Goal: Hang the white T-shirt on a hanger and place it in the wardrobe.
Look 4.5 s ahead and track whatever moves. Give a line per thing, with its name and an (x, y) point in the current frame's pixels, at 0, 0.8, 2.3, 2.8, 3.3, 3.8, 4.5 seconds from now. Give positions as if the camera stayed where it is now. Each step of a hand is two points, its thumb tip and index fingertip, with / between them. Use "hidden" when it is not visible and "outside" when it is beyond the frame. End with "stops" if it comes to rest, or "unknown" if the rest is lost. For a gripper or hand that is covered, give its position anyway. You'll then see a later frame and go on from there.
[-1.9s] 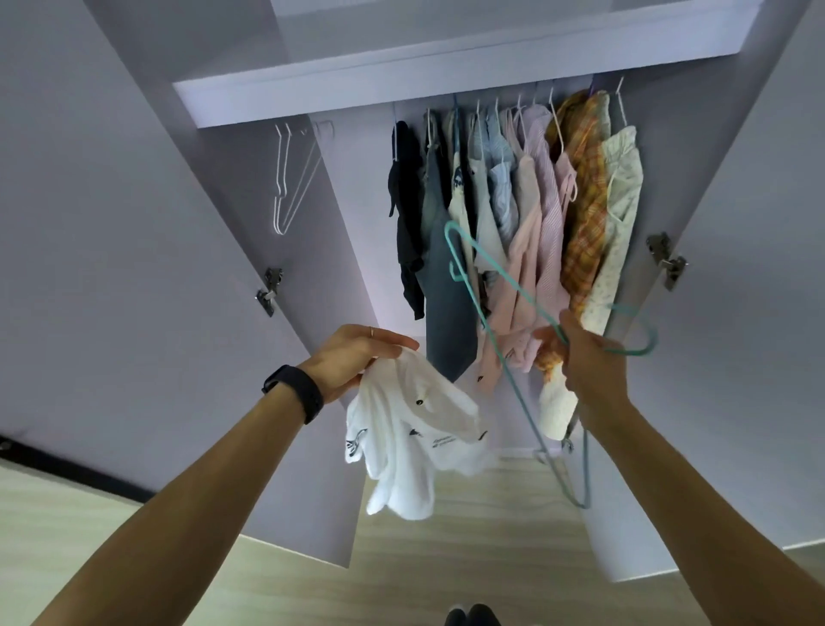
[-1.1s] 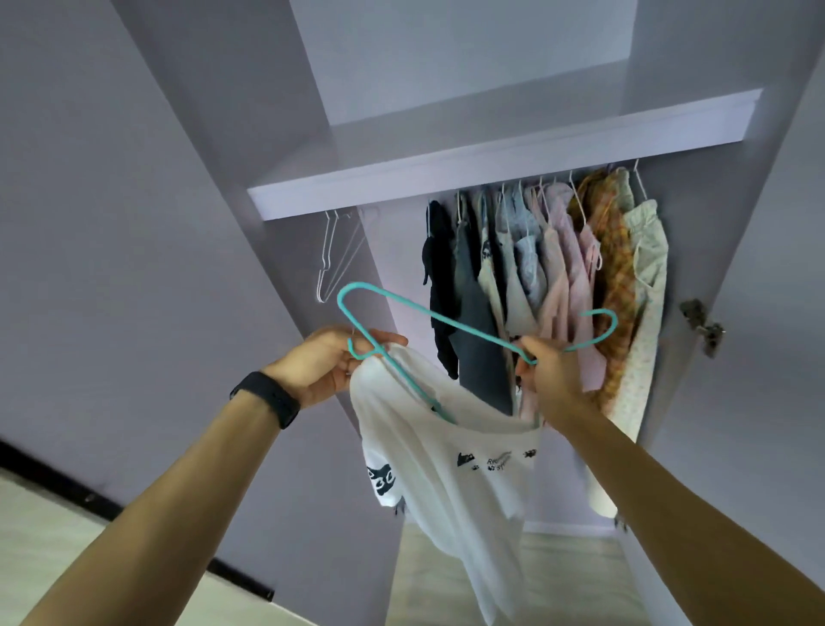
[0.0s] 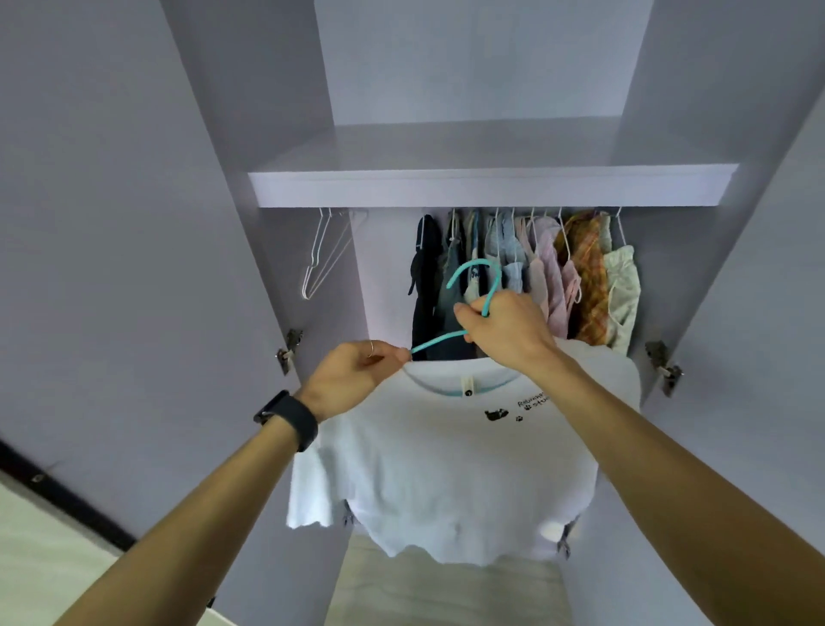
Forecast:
white T-shirt: (458, 465) (405, 475) (422, 393) (417, 328) (397, 351) (402, 399) (402, 399)
teal plastic hanger: (458, 338) (422, 349) (398, 274) (397, 238) (392, 245) (387, 219) hidden
left hand: (406, 355)/(409, 364) (427, 340)/(415, 347) (348, 232)/(339, 190) (352, 233)/(340, 194) (351, 242)/(341, 195) (382, 308)/(384, 270) outside
right hand: (459, 301)/(470, 337) (478, 368)/(474, 374) (402, 299)/(406, 301) (400, 248)/(401, 253) (381, 274)/(396, 269) (425, 300)/(423, 285) outside

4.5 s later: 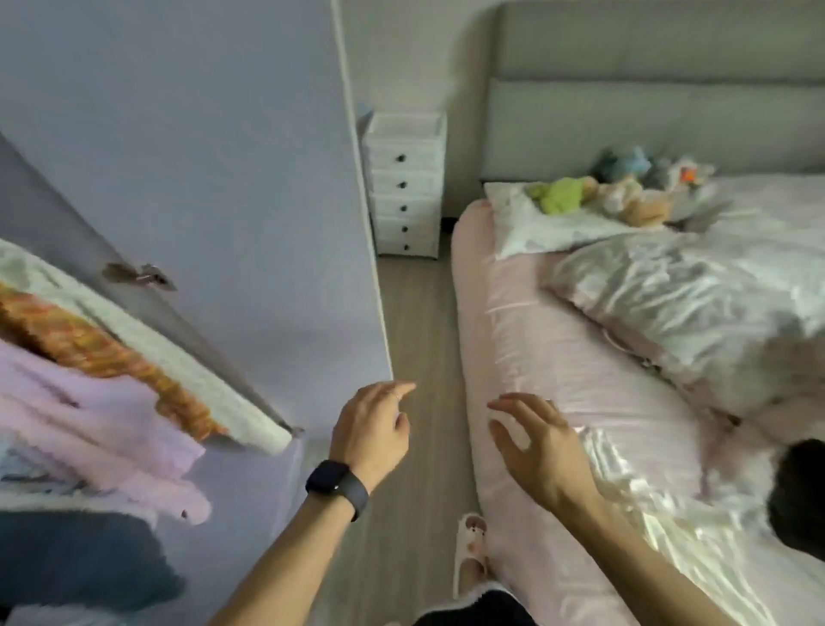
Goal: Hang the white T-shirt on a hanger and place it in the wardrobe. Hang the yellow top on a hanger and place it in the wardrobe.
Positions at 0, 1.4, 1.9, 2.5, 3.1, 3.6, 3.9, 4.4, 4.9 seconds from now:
pale yellow top: (670, 536) (746, 565) outside outside outside outside outside outside (785, 352)
left hand: (399, 414)/(414, 384) (665, 497)/(659, 496) outside outside outside outside outside (699, 314)/(692, 305) (653, 367)/(628, 365)
right hand: (494, 428)/(490, 409) (738, 606)/(741, 609) outside outside outside outside outside outside outside

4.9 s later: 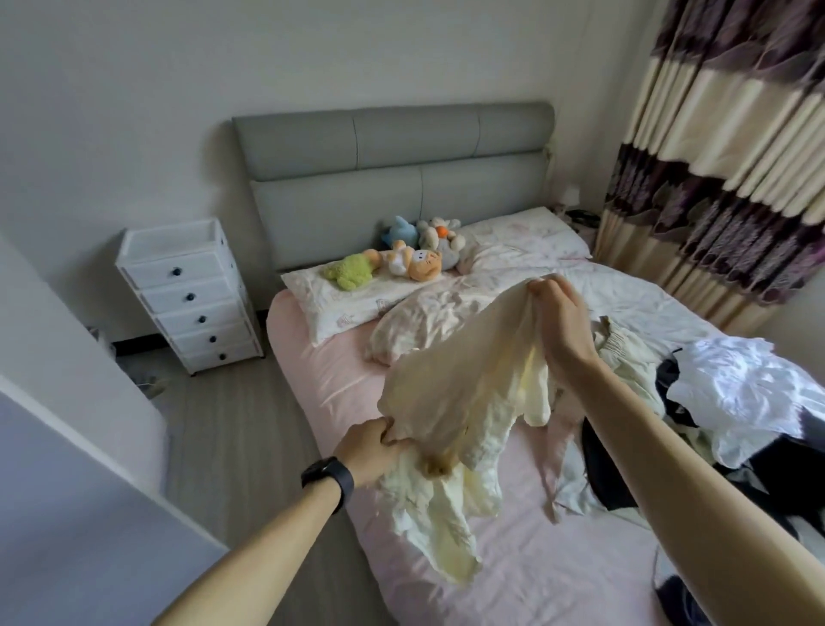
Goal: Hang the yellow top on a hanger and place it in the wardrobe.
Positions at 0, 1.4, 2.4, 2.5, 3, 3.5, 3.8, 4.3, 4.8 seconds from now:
pale yellow top: (458, 419) (351, 490) outside outside outside outside hidden hidden hidden
left hand: (414, 436)/(396, 446) (294, 411)/(308, 403) outside outside unknown
right hand: (533, 287)/(526, 299) (362, 430)/(370, 413) (26, 524)/(42, 533) outside outside outside unknown

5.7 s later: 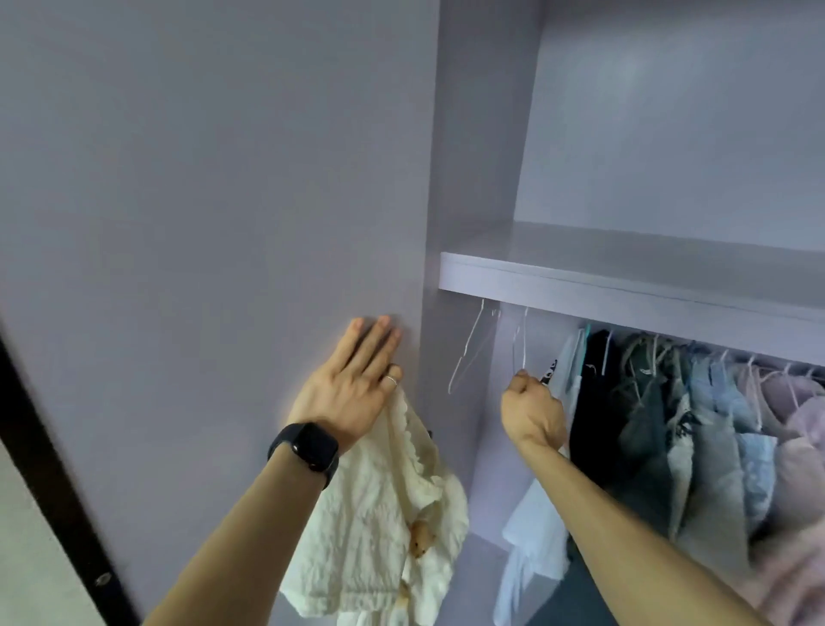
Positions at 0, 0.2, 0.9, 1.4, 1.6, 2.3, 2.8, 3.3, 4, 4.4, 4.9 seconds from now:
pale yellow top: (380, 516) (390, 549) outside outside outside outside outside outside outside outside outside
white wire hanger: (521, 351) (549, 419) (710, 602) outside outside (742, 540) (764, 584) (797, 526) (756, 503) outside outside
left hand: (383, 379)/(396, 350) (392, 397)/(409, 381) (638, 590)/(621, 587) outside outside (722, 567)/(733, 570) (603, 468)/(625, 478) (587, 384)/(588, 396) (665, 434)/(687, 457) outside outside
right hand: (527, 373)/(518, 386) (575, 478)/(561, 520) outside outside outside outside outside outside (820, 401)/outside outside outside

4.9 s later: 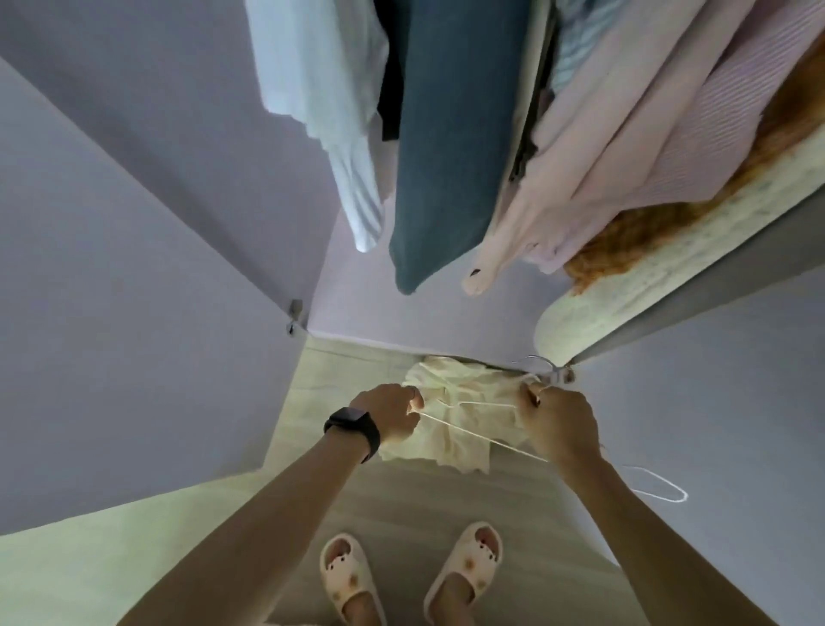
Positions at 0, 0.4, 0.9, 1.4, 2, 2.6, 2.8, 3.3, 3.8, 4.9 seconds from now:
pale yellow top: (454, 413) (454, 413) (460, 409) (318, 434) hidden hidden hidden hidden hidden hidden
white wire hanger: (535, 432) (530, 467) (499, 430) (541, 406) (355, 292) hidden hidden hidden (739, 456) (744, 491)
left hand: (416, 414)/(421, 408) (436, 452)/(426, 431) (430, 424)/(431, 422) (424, 274)/(431, 282) unknown
right hand: (524, 390)/(531, 418) (503, 420)/(508, 439) (512, 419)/(517, 437) (501, 429)/(546, 407) (193, 176)/(295, 221) unknown

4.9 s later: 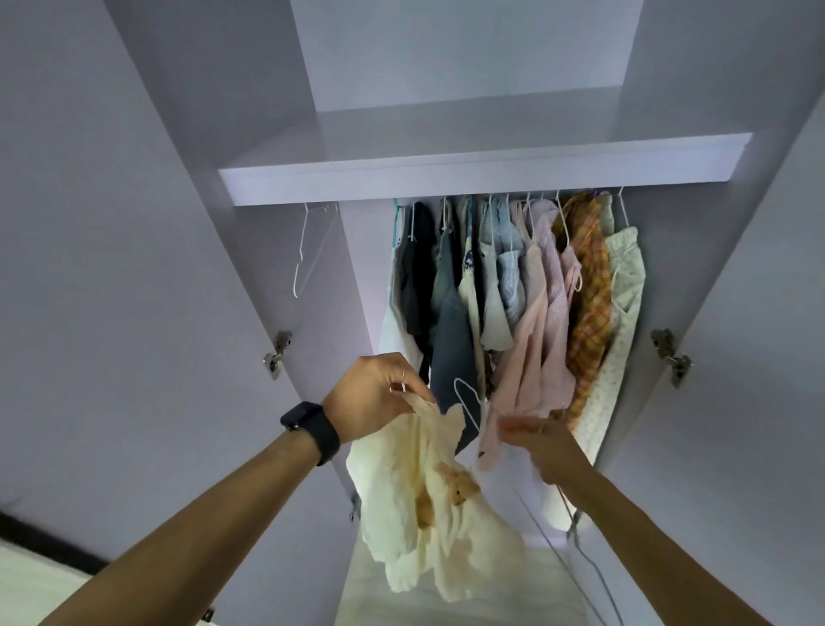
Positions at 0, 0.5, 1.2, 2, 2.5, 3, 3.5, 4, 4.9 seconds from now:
pale yellow top: (425, 497) (417, 504) (481, 486) (462, 462) (412, 448) (438, 431) (450, 421) (479, 435) (420, 454)
white wire hanger: (528, 478) (474, 410) (492, 355) (575, 390) (566, 293) (492, 338) (486, 323) (472, 330) (448, 337)
left hand: (419, 407)/(436, 400) (389, 417)/(407, 418) (452, 366)/(446, 372) (409, 362)/(408, 372) (445, 315)/(419, 338) (380, 285)/(379, 304) (358, 299)/(352, 292) (426, 327)/(424, 323) (390, 335)/(391, 349)
right hand: (503, 433)/(498, 424) (432, 400)/(429, 401) (491, 382)/(497, 380) (571, 405)/(555, 399) (602, 308)/(607, 327) (524, 348)/(535, 370) (513, 318)/(537, 343) (464, 304)/(489, 322) (536, 361)/(536, 365)

